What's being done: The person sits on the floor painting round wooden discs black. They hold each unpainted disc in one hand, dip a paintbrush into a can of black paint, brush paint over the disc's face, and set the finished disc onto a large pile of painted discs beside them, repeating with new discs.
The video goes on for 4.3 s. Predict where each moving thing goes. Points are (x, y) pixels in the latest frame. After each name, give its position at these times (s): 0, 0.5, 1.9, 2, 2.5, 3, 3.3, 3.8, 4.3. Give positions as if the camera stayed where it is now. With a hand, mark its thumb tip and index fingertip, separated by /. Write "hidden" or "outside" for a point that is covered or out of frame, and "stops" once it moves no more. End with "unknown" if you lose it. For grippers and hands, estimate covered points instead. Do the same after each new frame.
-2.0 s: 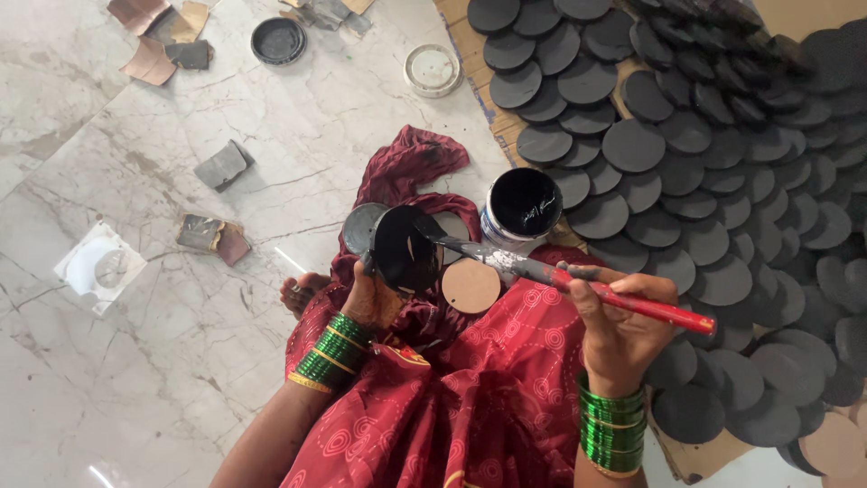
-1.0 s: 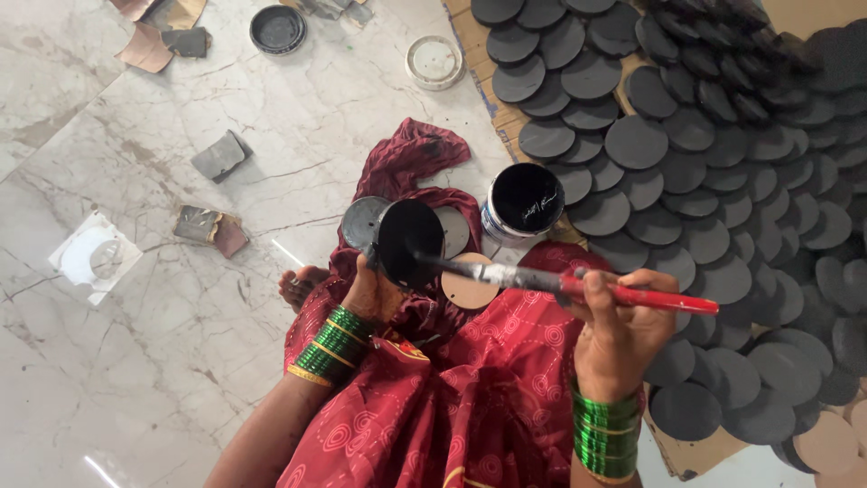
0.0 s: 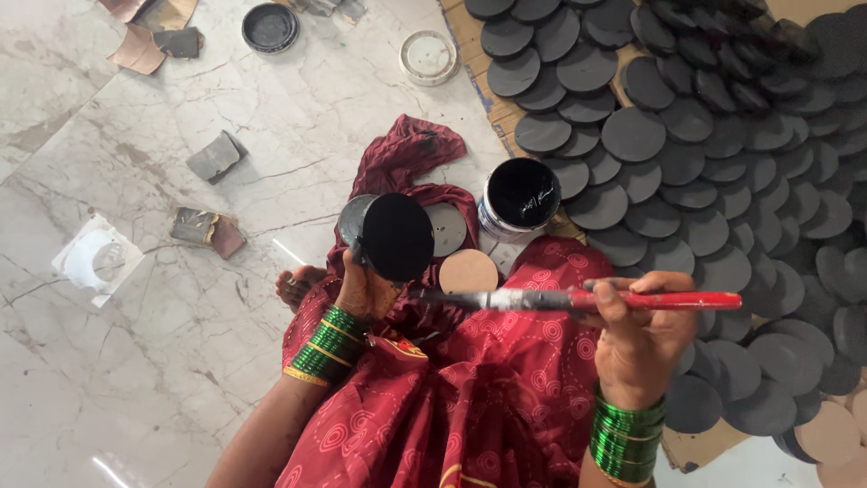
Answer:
red-handled paintbrush: (572, 300) (579, 291) (587, 313) (603, 297) (542, 310) (545, 280) (549, 309) (572, 266) (562, 288)
black-painted wooden disc: (397, 237) (401, 239) (425, 248) (413, 242) (402, 232) (405, 247) (393, 237) (402, 241) (403, 240)
left hand: (345, 253)/(394, 226) (350, 255)/(393, 229) (380, 260)/(426, 233) (368, 257)/(420, 232) (349, 257)/(396, 233) (353, 260)/(403, 233) (340, 254)/(391, 224) (346, 258)/(398, 230) (350, 249)/(401, 232)
right hand: (606, 286)/(642, 280) (600, 286)/(639, 284) (605, 310)/(646, 311) (630, 306)/(670, 313) (562, 319)/(605, 320) (571, 296)/(616, 296) (567, 311)/(606, 305) (600, 274)/(632, 281) (597, 295)/(632, 294)

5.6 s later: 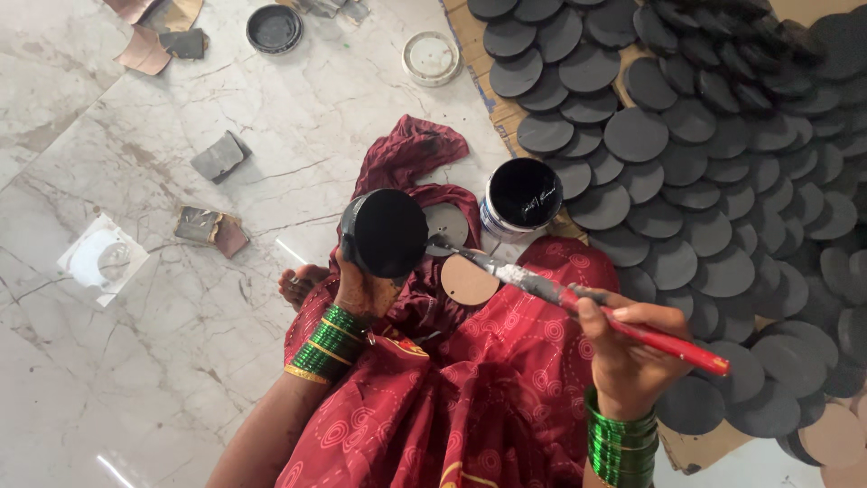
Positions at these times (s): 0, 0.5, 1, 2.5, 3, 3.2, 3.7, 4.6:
red-handled paintbrush: (566, 298) (552, 317) (548, 333) (545, 312) (560, 239) (545, 234) (550, 224) (550, 224)
black-painted wooden disc: (390, 233) (392, 230) (388, 228) (433, 248) (420, 260) (415, 263) (386, 226) outside
left hand: (338, 251)/(387, 223) (340, 242)/(390, 224) (346, 236)/(388, 222) (448, 293)/(388, 203) (438, 305)/(381, 211) (430, 305)/(375, 217) (410, 270)/(343, 167) outside
right hand: (586, 311)/(622, 311) (567, 325)/(609, 323) (555, 343)/(602, 343) (560, 335)/(598, 335) (549, 236)/(567, 231) (568, 276)/(589, 262) outside (645, 264)/(657, 255)

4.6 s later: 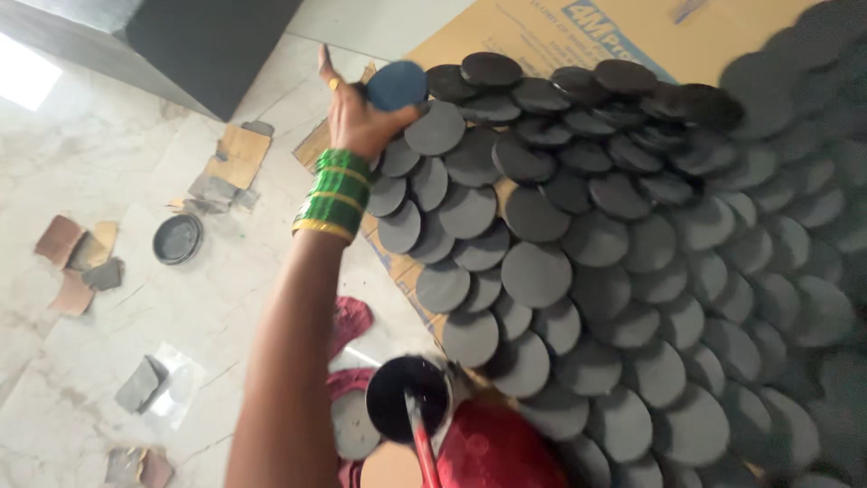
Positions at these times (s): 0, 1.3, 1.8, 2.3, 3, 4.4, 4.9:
red-handled paintbrush: (421, 441) (421, 441) (421, 441) (421, 441) (421, 441) (447, 446) (431, 474)
black-painted wooden disc: (396, 85) (369, 122) stops
tan wooden disc: (390, 468) (390, 468) (390, 468) (429, 427) (383, 474) (332, 460) (332, 460)
left hand: (414, 109)/(311, 49) (0, 195)/outside outside (400, 388)/(375, 337) (373, 474)/(364, 445) (329, 460)/(321, 434) (330, 460)/(321, 436)

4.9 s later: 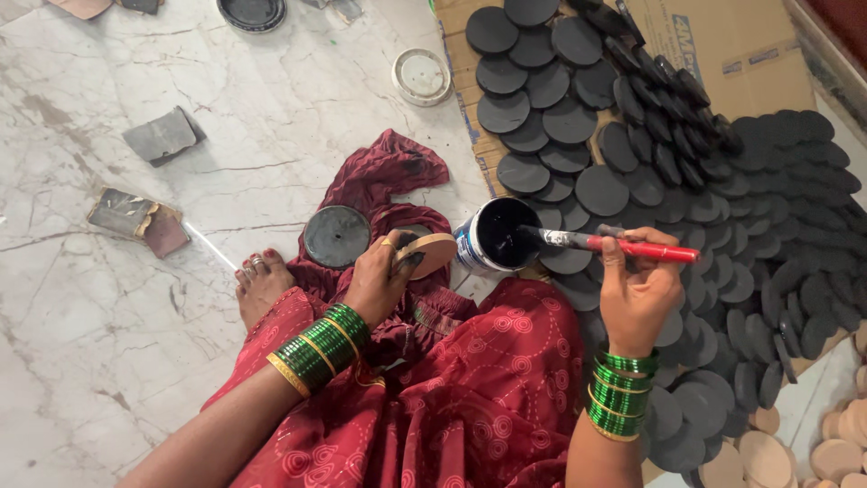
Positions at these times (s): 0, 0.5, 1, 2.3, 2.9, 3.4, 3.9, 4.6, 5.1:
red-handled paintbrush: (603, 244) (623, 247) (631, 252) (643, 275) (624, 279) (561, 274) (566, 280) (557, 277) (553, 294)
tan wooden disc: (425, 255) (426, 254) (426, 248) (423, 244) (420, 243) (413, 241) (403, 238) (391, 227) (378, 217)
left hand: (414, 259)/(411, 237) (415, 258)/(410, 236) (416, 251)/(411, 230) (405, 250)/(407, 228) (395, 251)/(404, 223) (394, 246)/(398, 219) (385, 242)/(386, 218) (364, 235)/(357, 207) (353, 229)/(349, 206)
right hand: (607, 237)/(629, 233) (629, 240)/(656, 238) (627, 253)/(654, 251) (667, 269)/(693, 277) (675, 287)/(681, 295) (623, 282)/(626, 284) (635, 292)/(644, 295) (627, 290)/(639, 293) (608, 293)/(621, 297)

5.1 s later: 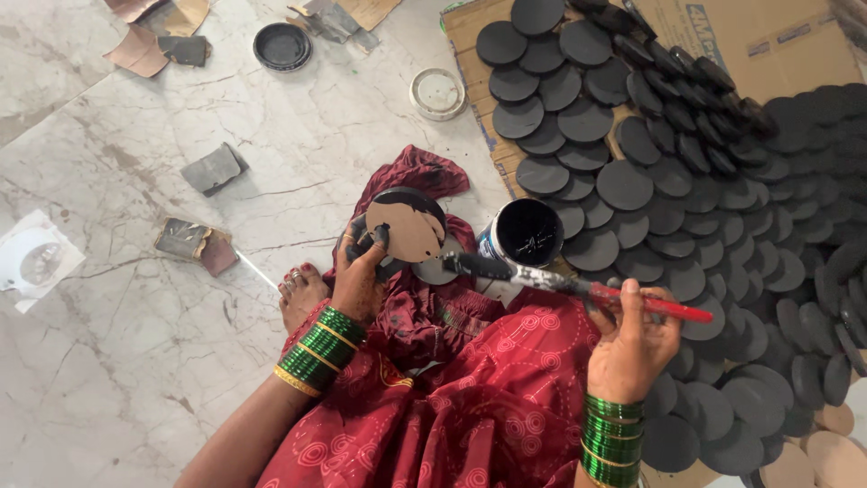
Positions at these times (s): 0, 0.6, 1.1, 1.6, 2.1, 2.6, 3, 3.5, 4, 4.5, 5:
red-handled paintbrush: (577, 287) (556, 299) (574, 271) (589, 258) (581, 282) (580, 298) (593, 290) (604, 277) (587, 281) (597, 275) (589, 318)
tan wooden disc: (405, 225) (400, 219) (409, 216) (414, 226) (406, 230) (407, 241) (412, 241) (426, 247) (417, 230) stops
left hand: (382, 238)/(378, 217) (372, 234)/(379, 220) (382, 240)/(387, 233) (376, 238)/(386, 223) (370, 238)/(380, 227) (372, 240)/(382, 230) (380, 245)/(389, 228) (386, 248)/(395, 232) (380, 246)/(386, 234) stops
right hand: (634, 283)/(649, 287) (611, 291)/(623, 292) (629, 275)/(645, 278) (647, 269)/(661, 272) (641, 290)/(657, 292) (635, 302)/(651, 302) (649, 299)/(667, 301) (656, 286)/(675, 288) (643, 290)/(660, 294) (647, 289)/(665, 291) (642, 317)/(663, 316)

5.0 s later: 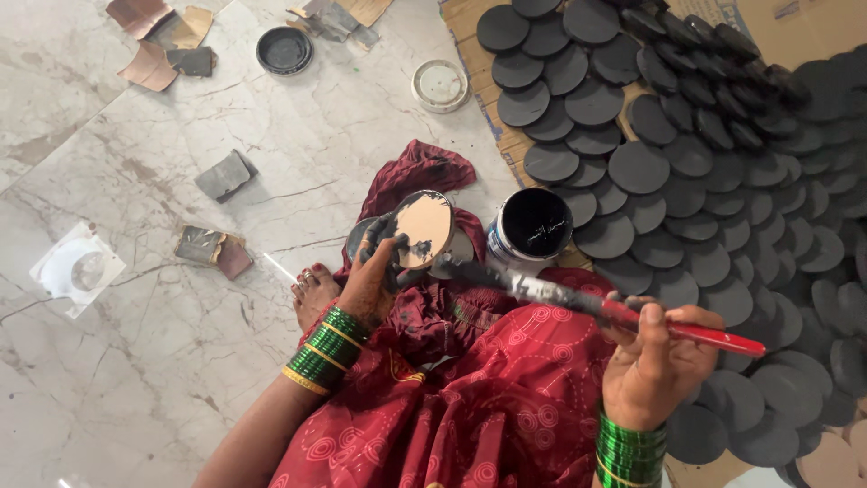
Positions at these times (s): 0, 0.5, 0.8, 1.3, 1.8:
red-handled paintbrush: (600, 306) (599, 272) (591, 292) (584, 290) (595, 273)
right hand: (656, 305)/(679, 303) (652, 275)/(678, 273) (645, 290)/(670, 285) (622, 304)/(650, 303) (623, 293)/(657, 297)

